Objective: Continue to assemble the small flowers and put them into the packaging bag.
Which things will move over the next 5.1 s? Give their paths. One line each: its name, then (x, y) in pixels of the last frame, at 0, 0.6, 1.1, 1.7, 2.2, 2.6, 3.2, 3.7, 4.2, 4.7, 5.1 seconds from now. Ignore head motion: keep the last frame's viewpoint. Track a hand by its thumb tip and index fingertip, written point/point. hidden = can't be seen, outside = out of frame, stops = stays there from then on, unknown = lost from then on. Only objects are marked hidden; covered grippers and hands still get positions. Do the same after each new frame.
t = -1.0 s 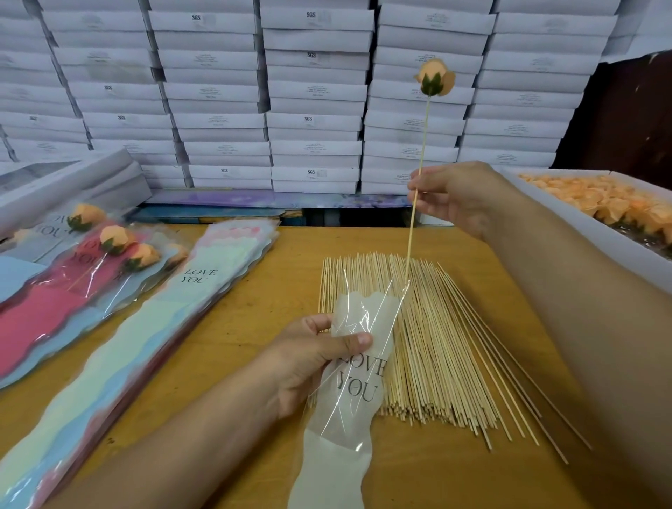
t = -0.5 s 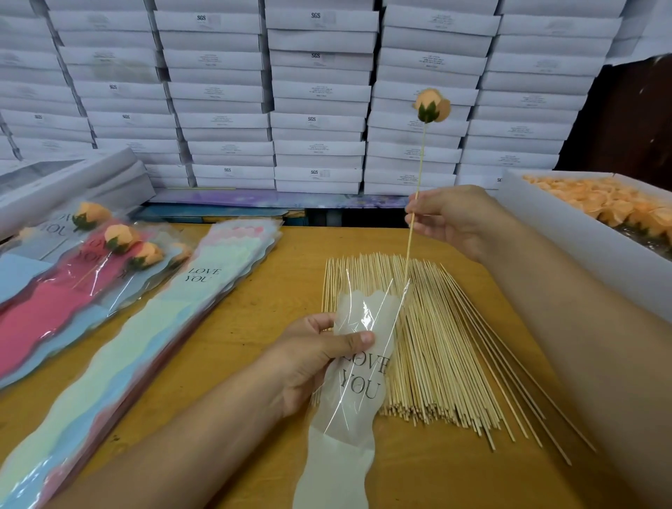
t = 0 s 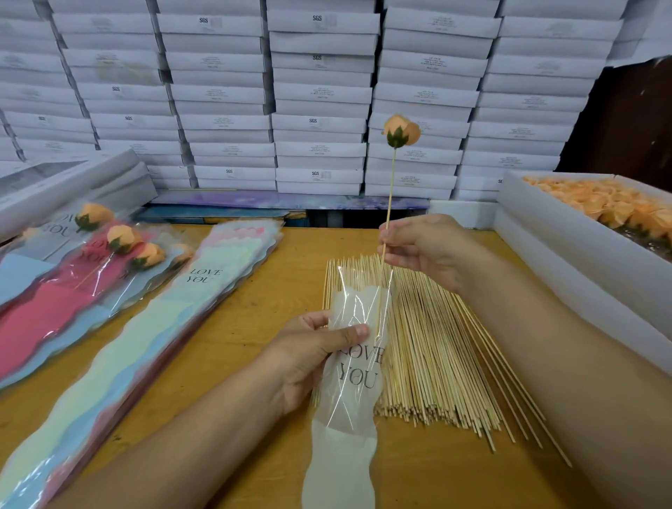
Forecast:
orange rose on a wooden stick: (399, 134) (396, 143) (391, 143) (389, 167) (402, 175) (378, 210) (373, 234) (376, 249) (364, 272) (359, 281) (352, 295)
left hand: (372, 338)/(358, 323) (367, 332)/(360, 320) (373, 340)/(360, 320) (369, 334)/(359, 315) (376, 341)/(364, 320) (369, 329)/(367, 317) (370, 328)/(368, 316) (375, 338)/(370, 323) (368, 332)/(370, 321) (363, 330)/(368, 318) (362, 329)/(364, 323)
right hand: (381, 240)/(381, 234) (365, 256)/(366, 251) (368, 238)/(369, 241) (365, 250)/(361, 256) (381, 212)/(380, 217) (361, 251)/(359, 259) (360, 258)/(356, 264) (387, 202)/(380, 207) (365, 224)/(347, 249) (370, 228)/(355, 246) (355, 250)/(344, 255)

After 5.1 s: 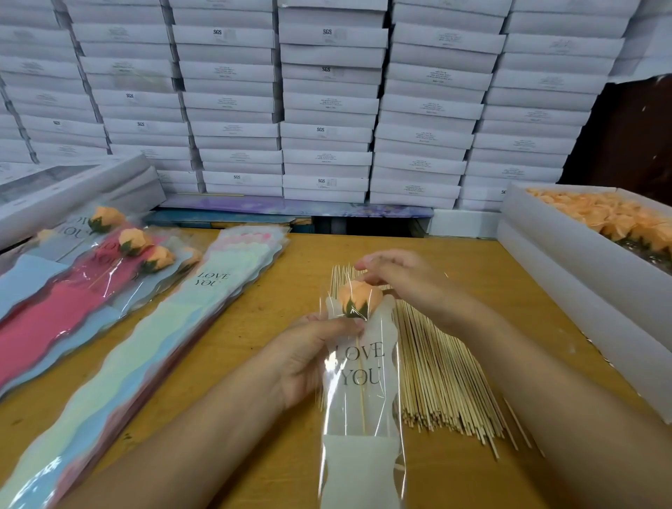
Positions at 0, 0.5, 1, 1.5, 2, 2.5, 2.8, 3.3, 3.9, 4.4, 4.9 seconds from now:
orange rose on a wooden stick: (358, 301) (351, 320) (349, 330) (343, 319) (369, 298) (384, 280) (389, 278) (428, 259) (443, 254) (292, 178) (228, 193)
clear LOVE YOU sleeve with pale wavy insert: (360, 404) (329, 405) (329, 407) (335, 404) (374, 393) (374, 385) (381, 381) (403, 369) (401, 367) (202, 297) (151, 273)
left hand: (368, 334)/(371, 329) (356, 313)/(351, 315) (362, 314)/(352, 315) (351, 305)/(354, 314) (369, 307)/(378, 318) (385, 358)/(391, 350) (392, 362)/(396, 353) (404, 403)/(412, 392) (397, 410)/(397, 401) (206, 314)/(209, 307) unknown
right hand: (362, 257)/(351, 262) (352, 263)/(344, 271) (350, 259)/(339, 272) (350, 306)/(353, 310) (366, 298)/(363, 299) (381, 281)/(375, 289) (373, 312)/(372, 303) (408, 283)/(407, 278) (421, 278)/(420, 274) (429, 269)/(410, 280) unknown

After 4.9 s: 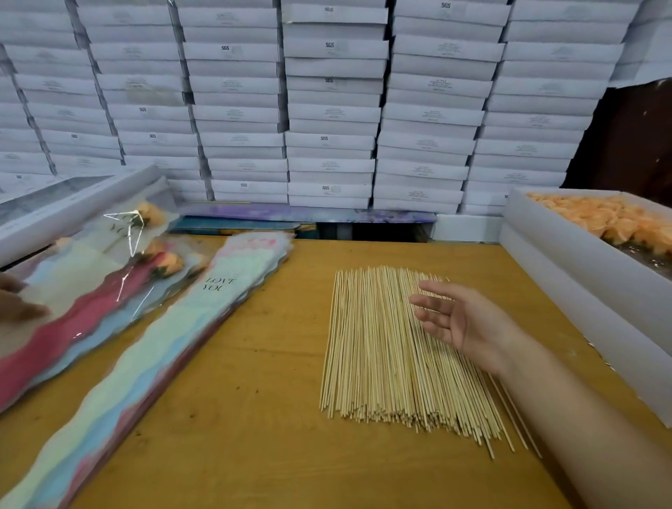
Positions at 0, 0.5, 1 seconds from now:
orange rose on a wooden stick: (234, 201) (185, 213) (144, 223)
clear LOVE YOU sleeve with pale wavy insert: (161, 278) (120, 258) (86, 242)

